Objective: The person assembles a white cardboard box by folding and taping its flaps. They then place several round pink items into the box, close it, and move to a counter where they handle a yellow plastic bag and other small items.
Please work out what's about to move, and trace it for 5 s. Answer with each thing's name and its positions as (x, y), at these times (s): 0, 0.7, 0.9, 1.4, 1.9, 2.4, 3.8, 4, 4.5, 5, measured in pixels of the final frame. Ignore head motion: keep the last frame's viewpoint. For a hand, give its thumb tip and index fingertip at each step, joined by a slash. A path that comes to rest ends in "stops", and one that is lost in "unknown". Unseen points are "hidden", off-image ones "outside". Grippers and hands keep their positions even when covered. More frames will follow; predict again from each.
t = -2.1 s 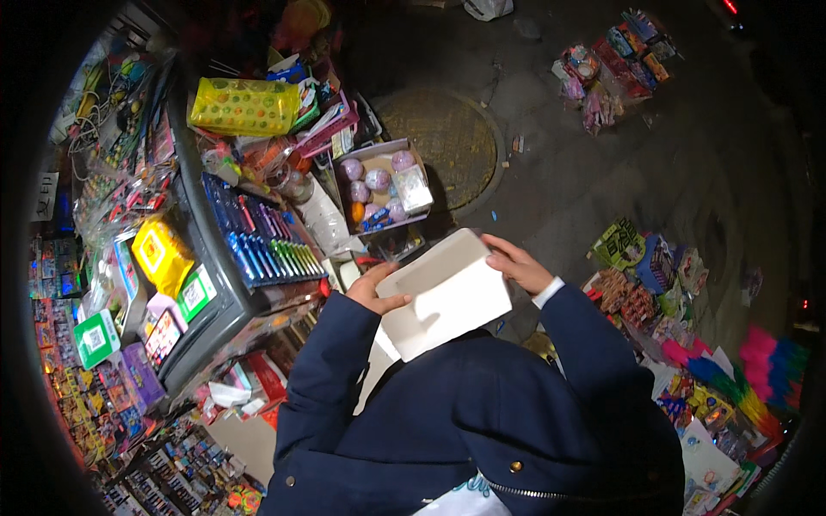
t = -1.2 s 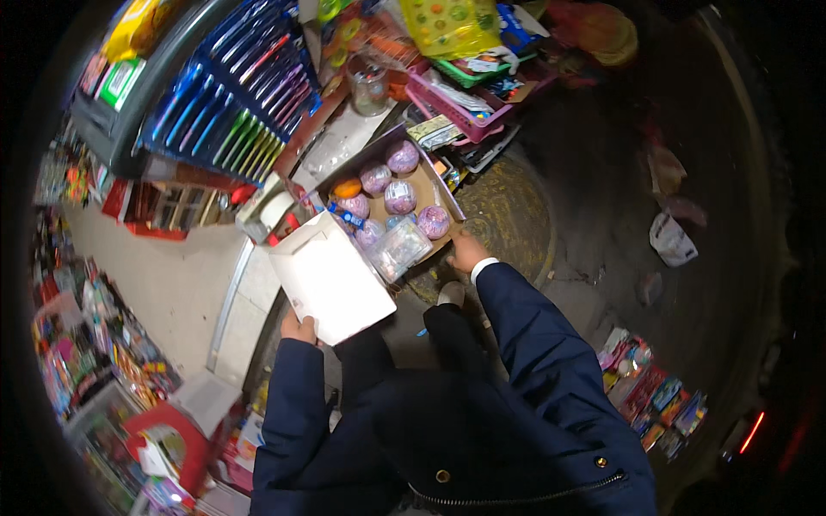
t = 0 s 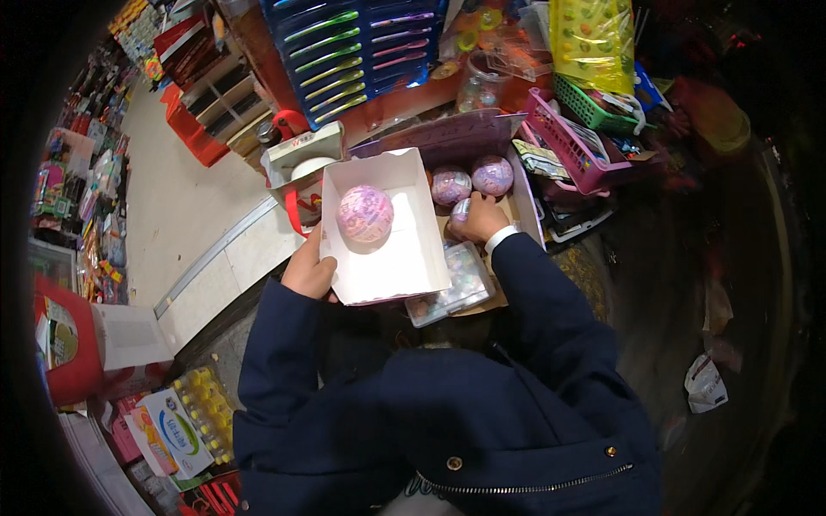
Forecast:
white and pink cardboard box: (383, 228) (381, 233) (364, 243) (376, 245) (341, 245) (322, 256) (520, 122) (504, 97) (277, 144) (52, 273)
pink patterned ball: (365, 214) (366, 212) (357, 218) (359, 218) (316, 231) (296, 244) (469, 219) stops
pink patterned ball: (463, 215) (384, 268) (392, 266) (376, 280) (369, 266) (350, 276) (504, 264) stops
pink patterned ball: (492, 175) (486, 177) (484, 178) (408, 182) (337, 190) (317, 203) (483, 290) (465, 273) (512, 209) hidden
left hand: (329, 262)/(332, 222) (323, 264)/(325, 220) (308, 275)/(309, 229) (314, 274)/(313, 224) (290, 293)/(282, 251) (273, 306)/(264, 262) (453, 154)/(478, 122) (352, 151)/(378, 85) (246, 240)/(238, 212) (109, 360)/(114, 304)
right hand: (452, 223)/(477, 194) (482, 180)/(489, 165) (484, 179)/(483, 163) (415, 217)/(420, 138) (444, 156)/(464, 133) (442, 192)/(468, 163) (513, 222)/(534, 203) (449, 324)/(467, 272) (482, 217)/(496, 198) (150, 174)/(166, 222)

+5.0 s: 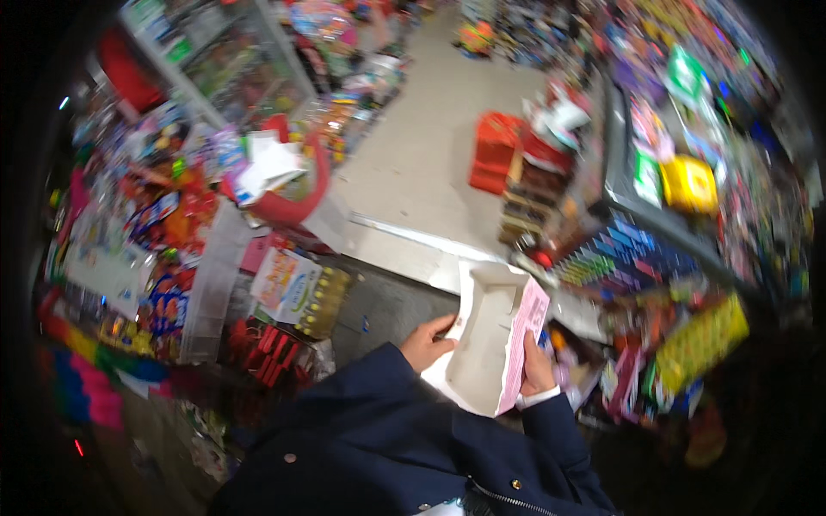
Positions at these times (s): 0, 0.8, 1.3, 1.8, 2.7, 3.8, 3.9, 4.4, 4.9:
white and pink cardboard box: (490, 338) (309, 168) (276, 178) (274, 159) hidden hidden hidden hidden hidden
filled yellow plastic bag: (701, 342) (701, 342) (701, 342) (701, 342) (701, 342) (703, 379) (688, 399) (663, 412) (681, 414)
left hand: (446, 338)/(455, 316) (308, 210)/(310, 221) (257, 190)/(248, 193) (375, 156)/(368, 164) (694, 376)/(692, 364) (709, 414)/(710, 411) (693, 440)/(694, 437) (659, 469)/(659, 464) (664, 469)/(663, 465)
right hand: (524, 331)/(506, 328) (316, 155)/(321, 158) (399, 195)/(404, 208) (477, 356)/(475, 361) outside (739, 404)/(722, 410) (738, 391)/(716, 401) (699, 384)/(701, 379) (717, 392)/(711, 394)

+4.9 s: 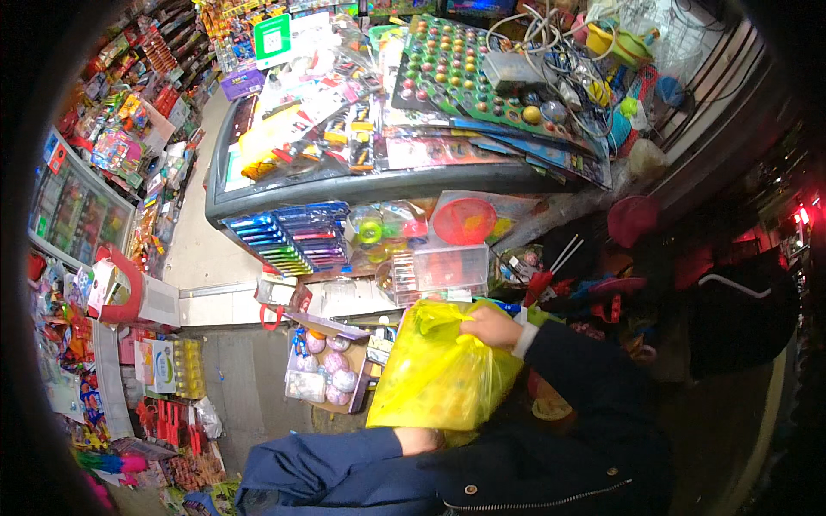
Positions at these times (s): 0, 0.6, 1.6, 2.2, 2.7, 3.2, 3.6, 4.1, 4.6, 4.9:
filled yellow plastic bag: (445, 368) (524, 186) (467, 53) (429, 50) (406, 59) (375, 67) stops
white cable: (549, 45) (549, 45) (549, 45) (549, 45) (549, 45) (549, 45) (549, 45) (549, 45) (549, 45) (547, 28)
left hand: (436, 444)/(437, 438) (403, 224)/(394, 190) (438, 197)/(434, 158) (436, 197)/(428, 156) stops
right hand: (459, 330)/(462, 334) outside/(526, 24) outside (461, 51)/(469, 54) (457, 60)/(452, 59) (447, 83)/(468, 75) (555, 145)/(545, 157) (564, 128)/(562, 135) (483, 59)/(489, 39) (546, 54)/(548, 55)

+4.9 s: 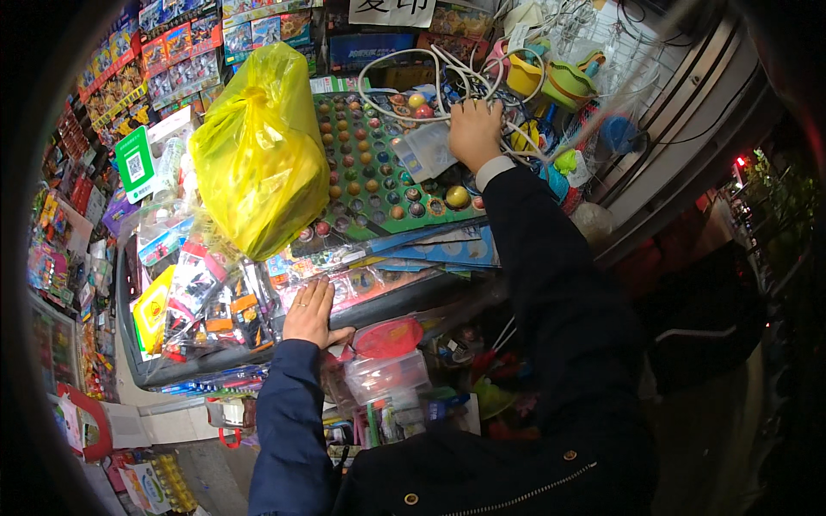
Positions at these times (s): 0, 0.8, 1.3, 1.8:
left hand: (350, 330)/(328, 285) (349, 323)/(328, 279) (349, 402)/(336, 393) (337, 403)/(340, 406)
right hand: (459, 116)/(461, 115) (410, 314)/(412, 290) (458, 439)/(459, 440) (459, 445)/(457, 448)

